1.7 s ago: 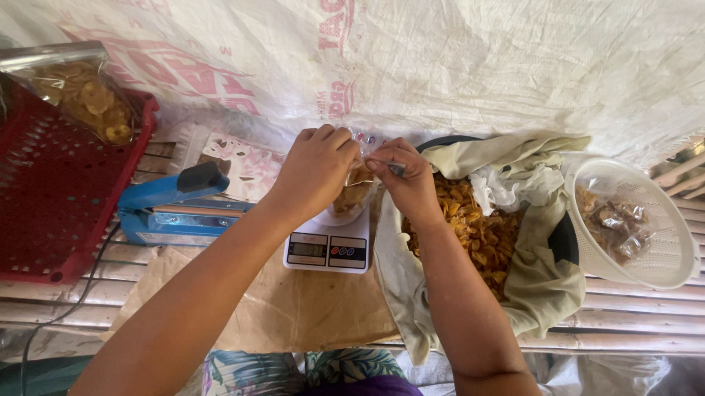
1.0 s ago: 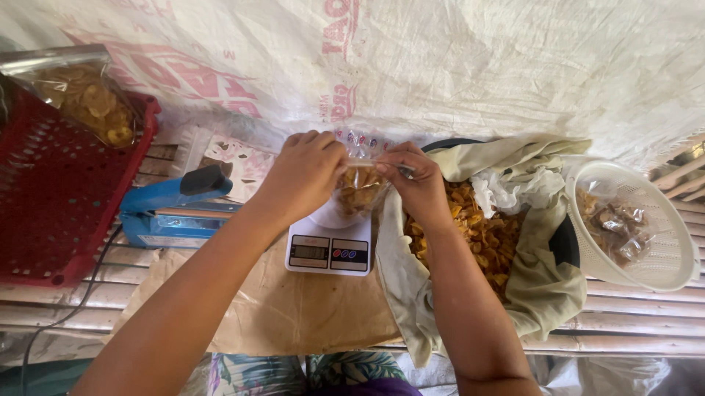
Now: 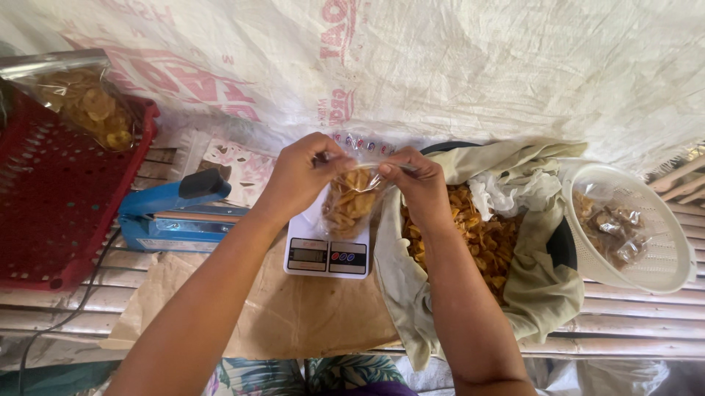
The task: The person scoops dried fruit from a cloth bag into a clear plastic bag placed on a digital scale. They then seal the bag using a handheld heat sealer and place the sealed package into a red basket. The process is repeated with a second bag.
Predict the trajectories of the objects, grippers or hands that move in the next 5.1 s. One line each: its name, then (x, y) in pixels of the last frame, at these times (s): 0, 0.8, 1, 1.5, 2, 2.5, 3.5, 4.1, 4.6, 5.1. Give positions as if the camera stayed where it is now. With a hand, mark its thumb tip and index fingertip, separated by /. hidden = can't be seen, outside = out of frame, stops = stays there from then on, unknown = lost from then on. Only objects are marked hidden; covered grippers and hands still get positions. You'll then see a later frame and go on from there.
clear pouch of dried fruit chips: (351, 200) (363, 201) (366, 204) (365, 203) (352, 201) (365, 191) (359, 141) (373, 158) (367, 203) (357, 213)
left hand: (351, 164)/(342, 162) (361, 153)/(358, 149) (379, 178)/(373, 156) (360, 161)/(366, 153) (354, 159)/(354, 168) (381, 208)/(358, 166) (346, 179)/(299, 140) (330, 170)/(274, 147) (374, 177)/(371, 174) (353, 172)/(353, 173)
right hand: (382, 168)/(382, 167) (404, 153)/(399, 150) (403, 155)/(399, 151) (403, 158)/(402, 156) (385, 175)/(385, 163) (404, 158)/(399, 152) (408, 163)/(412, 159) (421, 157)/(418, 156) (390, 176)/(389, 169) (400, 186)/(403, 184)

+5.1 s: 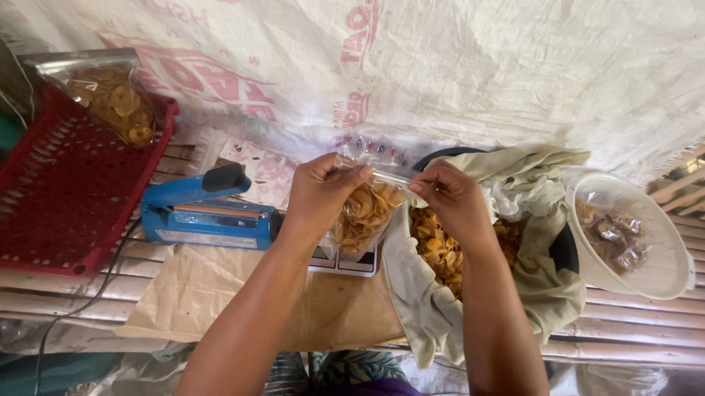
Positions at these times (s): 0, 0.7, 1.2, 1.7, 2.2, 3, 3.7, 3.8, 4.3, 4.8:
clear pouch of dried fruit chips: (367, 212) (359, 222) (354, 221) (368, 221) (368, 232) (354, 233) (353, 228) (333, 237) (234, 286) (217, 284)
blue heat sealer: (206, 215) (206, 215) (206, 215) (206, 215) (206, 215) (206, 215) (206, 215) (206, 215) (206, 215) (189, 227)
left hand: (364, 172)/(363, 173) (328, 180)/(339, 177) (320, 189)/(329, 184) (337, 203)/(332, 187) (355, 186)/(348, 187) (361, 195)/(348, 196) (289, 208)/(296, 204) (304, 234)/(286, 196) (234, 287)/(225, 262) (207, 273)/(193, 265)
right hand: (408, 186)/(411, 185) (400, 183)/(394, 181) (380, 190)/(380, 186) (389, 197)/(387, 189) (382, 195)/(382, 192) (378, 198)/(376, 200) (398, 187)/(395, 188) (382, 192)/(379, 194) (287, 213)/(285, 207) (209, 214)/(190, 199)

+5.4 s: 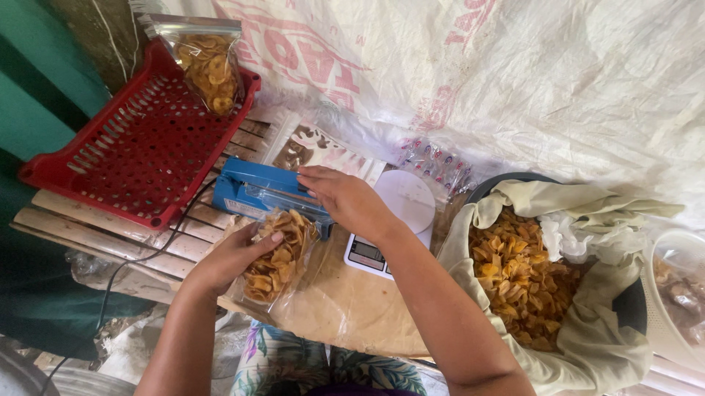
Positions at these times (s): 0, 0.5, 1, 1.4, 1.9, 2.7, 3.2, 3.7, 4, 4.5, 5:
clear pouch of dried fruit chips: (278, 253) (275, 251) (283, 258) (284, 256) (281, 257) (284, 257) (288, 257) (288, 257) (284, 257) (310, 275) (324, 279)
left hand: (278, 235)/(271, 232) (273, 232)/(272, 229) (277, 238)/(278, 234) (276, 237)/(275, 232) (272, 227)/(284, 225) (266, 211)/(272, 219) (287, 232)/(285, 221) (287, 233)/(286, 223) (288, 231)/(286, 224) (315, 267)/(315, 240) (321, 285)/(334, 244)
right hand: (316, 197)/(297, 177) (314, 195)/(298, 175) (315, 197)/(297, 174) (315, 194)/(299, 176) (317, 196)/(303, 180) (317, 197)/(303, 180) (317, 196)/(303, 180) (317, 196)/(303, 179) (314, 194)/(303, 177) (309, 171)/(300, 146) (345, 238)/(349, 242)

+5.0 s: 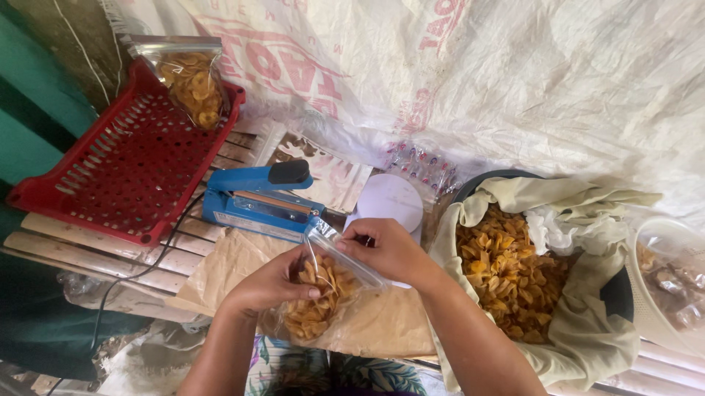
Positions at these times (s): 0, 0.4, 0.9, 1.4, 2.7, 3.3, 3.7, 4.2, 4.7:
clear pouch of dried fruit chips: (322, 288) (306, 316) (310, 272) (310, 270) (307, 275) (307, 275) (308, 276) (309, 275) (323, 283)
left hand: (320, 295)/(330, 253) (304, 267)/(350, 267) (300, 266)/(298, 245) (297, 261)/(307, 243) (297, 268)/(298, 246) (295, 233)/(291, 237) (310, 240)/(294, 234) (310, 238)/(296, 233) (326, 256)/(319, 237)
right hand: (341, 247)/(345, 250) (351, 260)/(343, 241) (340, 200)/(340, 186) (311, 206)/(301, 186) (317, 211)/(306, 191) (316, 211)/(305, 190) (317, 210)/(305, 190) (316, 206)/(306, 187) (302, 187)/(294, 166)

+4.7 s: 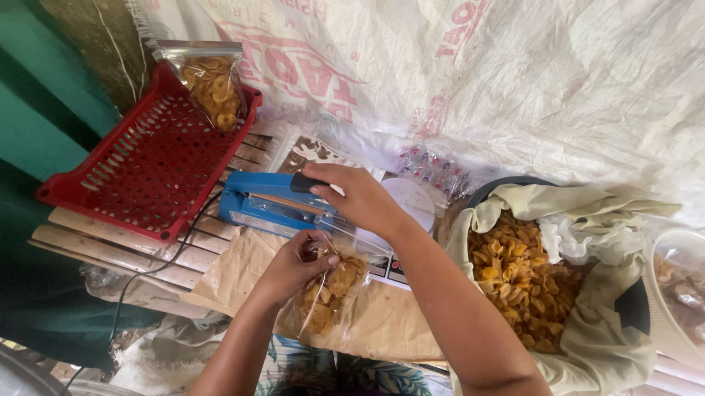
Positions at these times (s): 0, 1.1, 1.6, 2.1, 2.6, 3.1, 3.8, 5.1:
clear pouch of dried fruit chips: (332, 286) (315, 274) (313, 274) (311, 277) (313, 276) (335, 288) (336, 275) (166, 120)
left hand: (336, 259)/(328, 240) (317, 237)/(309, 236) (316, 237)/(308, 235) (317, 238)/(308, 237) (318, 238)/(310, 238) (340, 262)/(333, 248) (336, 264)/(331, 236) (168, 140)/(140, 103)
right hand: (315, 191)/(307, 169) (321, 210)/(313, 188) (322, 210)/(316, 191) (322, 212)/(315, 193) (323, 212)/(317, 193) (313, 194)/(311, 177) (341, 227)/(349, 224) (409, 214)/(402, 208)

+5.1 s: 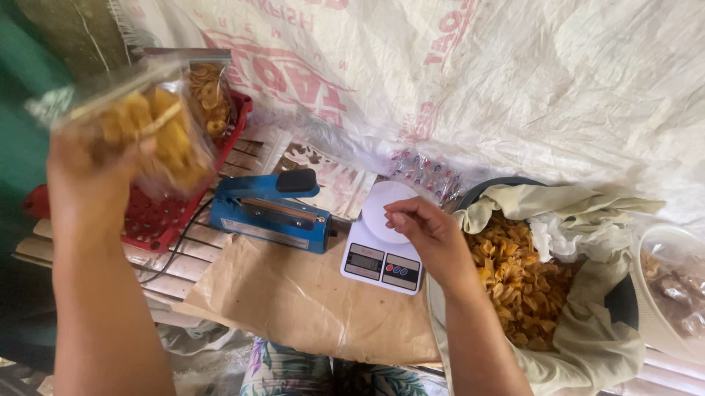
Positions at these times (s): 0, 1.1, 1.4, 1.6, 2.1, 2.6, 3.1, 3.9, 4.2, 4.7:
clear pouch of dried fruit chips: (149, 130) (182, 124) stops
empty silver-backed pouch: (329, 180) (322, 178) (328, 178) (339, 178) (346, 170) (360, 160) (387, 167) (405, 171) (409, 174) (400, 176)
crumpled white plastic glove: (573, 238) (573, 238) (573, 238) (573, 238) (573, 238) (573, 238) (573, 238) (573, 238) (572, 239) (557, 228)
left hand: (151, 150)/(121, 114) (229, 200)/(223, 188) (330, 233)/(331, 218) (361, 233)/(361, 214) (373, 215)/(349, 182) (378, 193)/(376, 187) (384, 196)/(382, 188) (374, 197)/(366, 200) (379, 199)/(370, 202) (369, 201)/(360, 205)
right hand: (395, 218)/(388, 211) (346, 194)/(366, 165) (362, 173)/(373, 156) (374, 164)/(384, 158) (368, 151)/(369, 143) (379, 177)/(371, 163) (381, 200)/(390, 172) (538, 290)/(535, 271) (582, 252)/(594, 245) (568, 237)/(567, 240)

